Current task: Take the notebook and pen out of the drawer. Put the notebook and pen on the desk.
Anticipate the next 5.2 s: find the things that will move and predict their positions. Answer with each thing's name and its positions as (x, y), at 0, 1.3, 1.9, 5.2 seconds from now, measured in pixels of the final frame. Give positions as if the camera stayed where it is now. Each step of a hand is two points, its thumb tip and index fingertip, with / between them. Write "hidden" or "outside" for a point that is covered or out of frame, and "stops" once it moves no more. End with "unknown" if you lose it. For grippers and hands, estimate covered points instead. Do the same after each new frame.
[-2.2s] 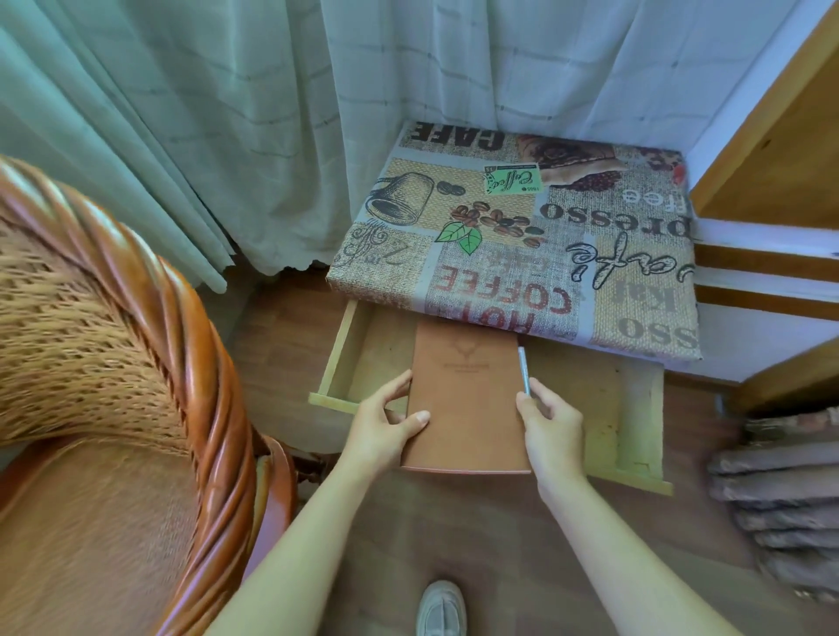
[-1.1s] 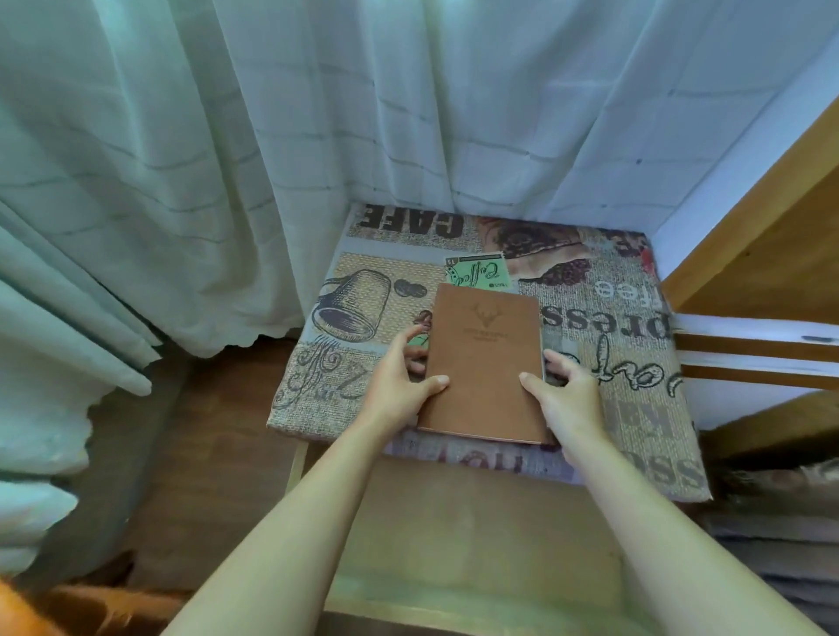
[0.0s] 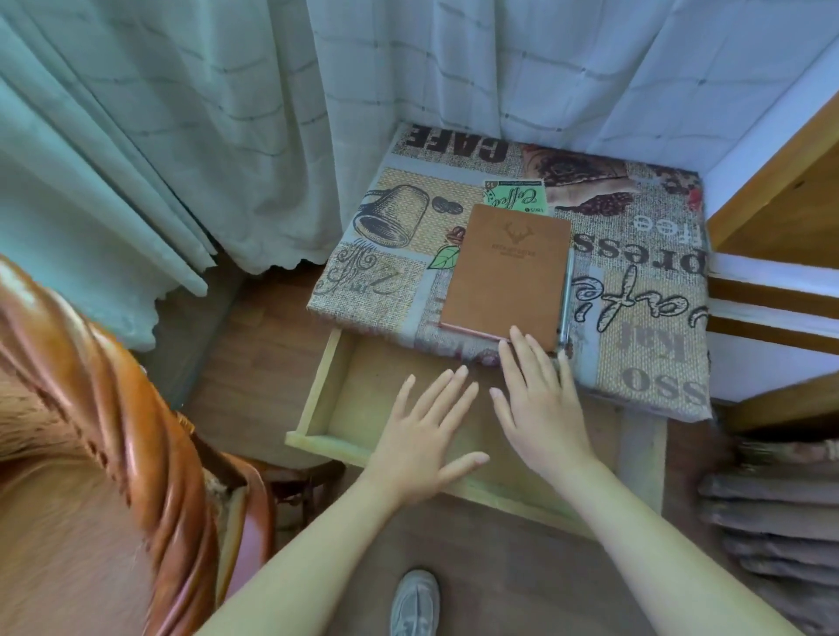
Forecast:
light wooden drawer: (478, 433) (492, 395) (492, 373) hidden
left hand: (485, 450)/(470, 384) (513, 347)/(522, 311) (498, 278)/(459, 231) unknown
right hand: (497, 389)/(509, 347) (522, 359)/(533, 323) (573, 289)/(583, 257) unknown

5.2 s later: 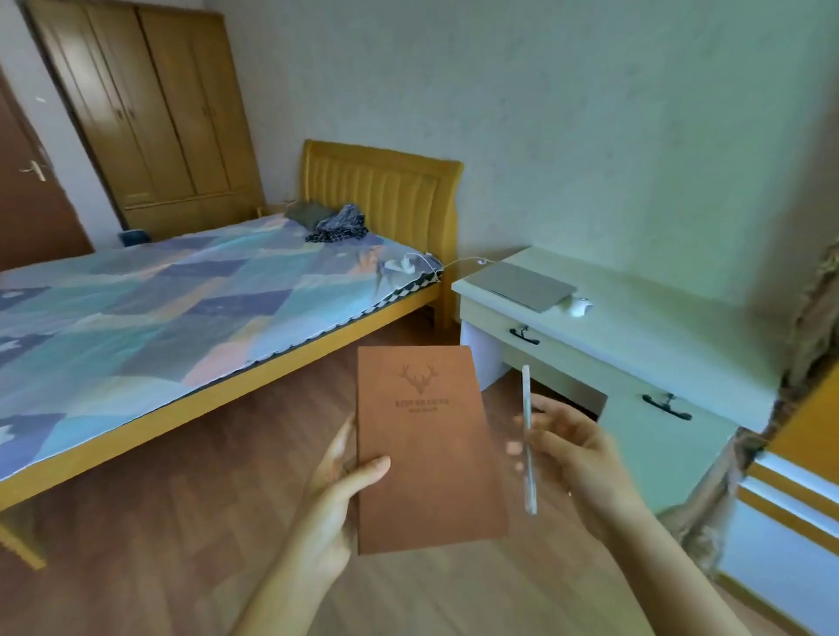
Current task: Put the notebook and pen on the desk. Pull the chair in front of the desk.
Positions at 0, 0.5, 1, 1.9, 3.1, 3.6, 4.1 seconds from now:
brown notebook: hidden hidden (595, 288) (628, 323) stops
white pen: (528, 439) (587, 338) (638, 308) (661, 342) stops
right hand: (531, 440)/(520, 408) (592, 335)/(589, 316) (641, 301)/(642, 292) (664, 335)/(670, 333) (678, 293)/(690, 294) (676, 303)/(695, 308) (748, 374)/(776, 386)

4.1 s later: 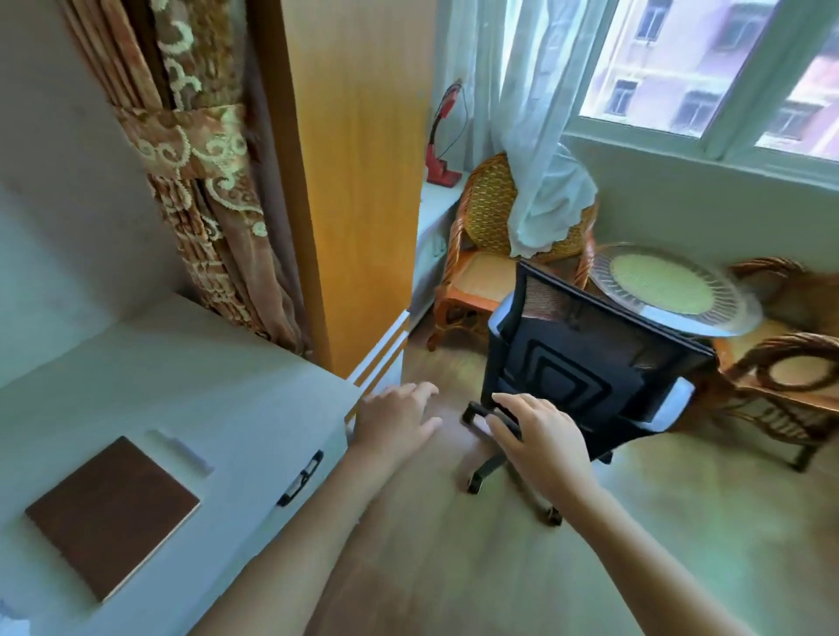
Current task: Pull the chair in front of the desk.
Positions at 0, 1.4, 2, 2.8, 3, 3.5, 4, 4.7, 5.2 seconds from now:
black office chair: (577, 380) (580, 343) (590, 401) (630, 587) outside outside outside outside outside
left hand: (444, 409)/(438, 382) (567, 302)/(559, 301) (578, 362)/(557, 361) (650, 600)/(598, 574) outside outside outside unknown
right hand: (490, 415)/(494, 394) (607, 335)/(613, 324) (623, 413)/(630, 400) (723, 618)/(718, 590) outside outside outside outside outside

